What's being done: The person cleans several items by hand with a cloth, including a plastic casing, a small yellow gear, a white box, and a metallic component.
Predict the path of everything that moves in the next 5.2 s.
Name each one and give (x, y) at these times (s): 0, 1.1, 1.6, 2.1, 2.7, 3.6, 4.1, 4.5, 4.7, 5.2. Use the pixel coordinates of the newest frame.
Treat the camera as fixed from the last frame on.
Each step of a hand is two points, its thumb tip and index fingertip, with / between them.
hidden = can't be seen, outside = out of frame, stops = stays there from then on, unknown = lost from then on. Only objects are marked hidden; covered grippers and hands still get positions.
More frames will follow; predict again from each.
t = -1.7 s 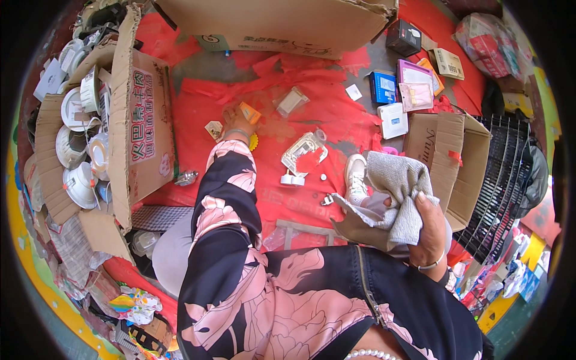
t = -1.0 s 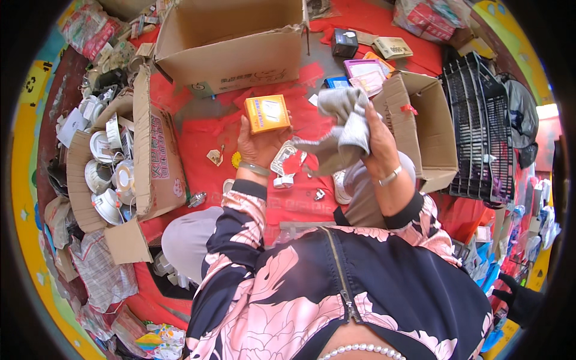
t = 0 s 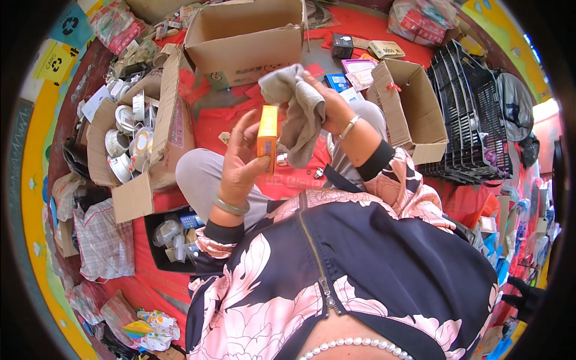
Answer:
grey cleaning cloth: (297, 110) (291, 130) (282, 138) (297, 106) (277, 131) (261, 148) (336, 109) (326, 100) (323, 99) (325, 104)
small orange box: (267, 135) (281, 145) (293, 141) (302, 138) (283, 163) (138, 229) hidden hidden hidden hidden
left hand: (264, 155)/(254, 114) (290, 154)/(256, 117) (302, 161)/(263, 117) (308, 166)/(273, 114) (310, 169)/(283, 127) (162, 207)/(160, 205) (152, 242)/(162, 241) (203, 92)/(207, 92) (249, 101)/(241, 98) (258, 148)/(247, 136)
right hand: (303, 72)/(287, 87) (296, 107)/(286, 112) (270, 120)/(267, 130) (305, 95)/(286, 98) (275, 129)/(267, 120) (261, 113)/(250, 123) (345, 85)/(335, 86) (336, 77)/(325, 80) (336, 81)/(326, 82) (336, 84)/(326, 91)

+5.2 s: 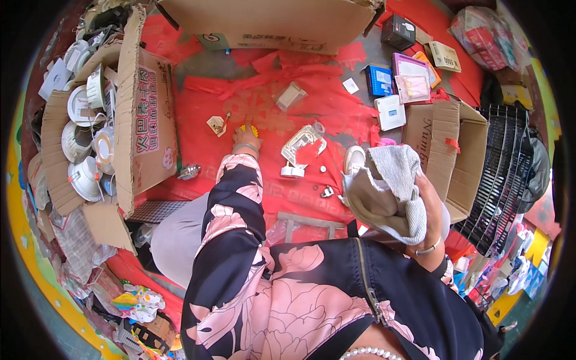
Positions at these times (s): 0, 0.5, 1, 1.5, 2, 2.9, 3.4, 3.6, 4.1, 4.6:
grey cleaning cloth: (387, 193) (388, 190) (403, 177) (307, 314) (375, 250) (348, 295) (378, 295) (374, 299) (402, 297) (327, 333)
yellow gear-shaped plastic piece: (248, 132) (275, 115) (303, 238) (316, 293) (327, 337) (331, 328) (354, 342) (344, 347) (314, 341) (319, 340)
left hand: (258, 141)/(247, 121) (265, 110)/(273, 103) (232, 222)/(310, 171) (287, 313)/(334, 262) (271, 321)/(339, 279) (343, 278)/(324, 273) (333, 300)/(309, 293) (336, 309)/(336, 287) (302, 314)/(301, 293) (334, 306)/(340, 295)
right hand: (416, 172)/(395, 165) (417, 170)/(396, 159) (441, 164)/(428, 149) (319, 316)/(317, 307) (424, 230)/(396, 223) (349, 305)/(333, 278) (400, 296)/(393, 279) (387, 305)/(381, 287) (402, 302)/(409, 288) (333, 330)/(332, 335)

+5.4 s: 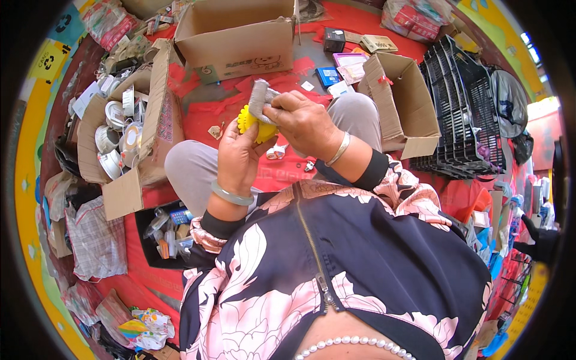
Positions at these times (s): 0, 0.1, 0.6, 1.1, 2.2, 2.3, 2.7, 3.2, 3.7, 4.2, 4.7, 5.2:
grey cleaning cloth: (262, 101) (272, 105) (255, 105) (267, 106) (296, 125) (287, 122) (299, 96) (298, 110) (306, 125) (301, 106) (271, 115) (306, 119)
yellow gear-shaped plastic piece: (255, 125) (244, 118) (246, 124) (245, 117) (250, 112) (251, 111) (241, 111) (269, 119) (278, 128) (258, 116) (249, 138) (180, 235)
left hand: (251, 121)/(254, 109) (241, 120)/(242, 109) (228, 112)/(247, 106) (232, 112)/(243, 104) (235, 113)/(242, 106) (237, 112)/(243, 105) (227, 117)/(226, 102) (263, 126)/(260, 105) (273, 129)/(269, 107) (261, 130)/(255, 108) (246, 155)/(242, 131) (175, 239)/(176, 233)
right hand: (280, 123)/(268, 113) (287, 126)/(277, 120) (272, 121)/(259, 109) (271, 126)/(261, 112) (263, 146)/(254, 138) (263, 144)/(255, 138) (299, 95)/(293, 90) (293, 105)/(290, 98) (285, 111)/(281, 105) (295, 92)/(291, 92) (291, 116)/(275, 115) (299, 99)/(292, 97)

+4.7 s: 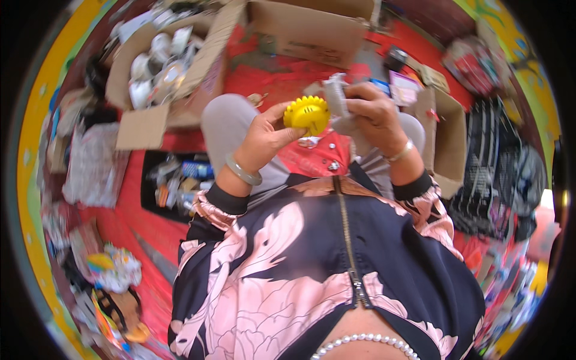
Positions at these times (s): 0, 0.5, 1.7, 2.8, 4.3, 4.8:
grey cleaning cloth: (338, 103) (359, 121) (385, 100) (387, 89) (324, 145) (339, 126)
yellow gear-shaped plastic piece: (308, 116) (185, 187) hidden (187, 184) stops
white box in clear plastic wrap: hidden (305, 92) (316, 92) (332, 73) (297, 84) (337, 78)
left hand: (301, 131)/(305, 107) (178, 190)/(181, 184) (314, 100)/(307, 87) (310, 61)/(337, 71) (276, 72)/(297, 65) (323, 85)/(310, 64)
right hand: (355, 112)/(343, 104) (359, 100)/(353, 95) (398, 92)/(391, 92) (404, 80)/(401, 67) (326, 138)/(318, 125) (338, 92)/(335, 74)

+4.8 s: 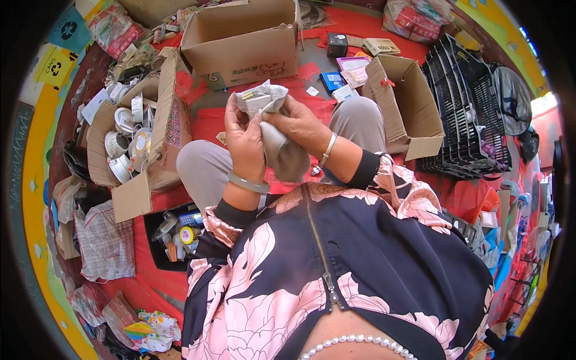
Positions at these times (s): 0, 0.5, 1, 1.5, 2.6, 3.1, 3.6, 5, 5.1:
grey cleaning cloth: (281, 139) (291, 134) (284, 84) (300, 125) (302, 144) (279, 156) (291, 138) (301, 150) (303, 151)
white box in clear plastic wrap: (257, 99) (261, 111) (253, 113) (263, 134) (226, 125) (237, 116) (255, 105) (271, 135) (272, 140)
left hand: (253, 110)/(238, 94) (267, 117)/(276, 103) (263, 126)/(269, 109) (260, 135)/(273, 115) (199, 118)/(222, 110) (214, 107)/(230, 103) (192, 113)/(223, 95) (275, 156)/(279, 131) (277, 159)/(282, 133)
right hand: (265, 110)/(260, 95) (285, 102)/(274, 114) (292, 84)/(277, 87) (303, 79)/(292, 89) (286, 123)/(285, 121) (254, 126)/(265, 110) (284, 107)/(283, 108) (283, 125)/(283, 120) (282, 127)/(282, 123)

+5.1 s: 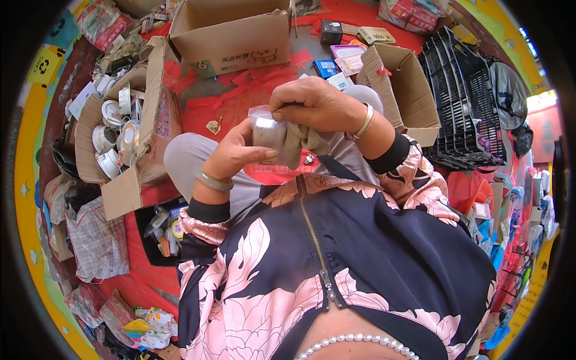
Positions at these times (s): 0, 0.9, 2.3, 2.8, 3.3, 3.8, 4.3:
grey cleaning cloth: (301, 142) (298, 126) (285, 109) (324, 100) (328, 95) (349, 83) (342, 84)
white box in clear plastic wrap: (268, 130) (271, 130) (241, 109) (166, 226) hidden hidden hidden
left hand: (273, 150)/(278, 122) (241, 107)/(272, 107) (215, 92)/(246, 97) (162, 227)/(161, 224) (112, 202)/(113, 195) (277, 146)/(273, 140) (276, 153)/(275, 151)
right hand: (279, 116)/(279, 112) (266, 87)/(262, 80) (276, 62)/(275, 61) (333, 57)/(328, 60) (345, 56)/(339, 57) (370, 52)/(361, 52) (362, 54)/(350, 52)

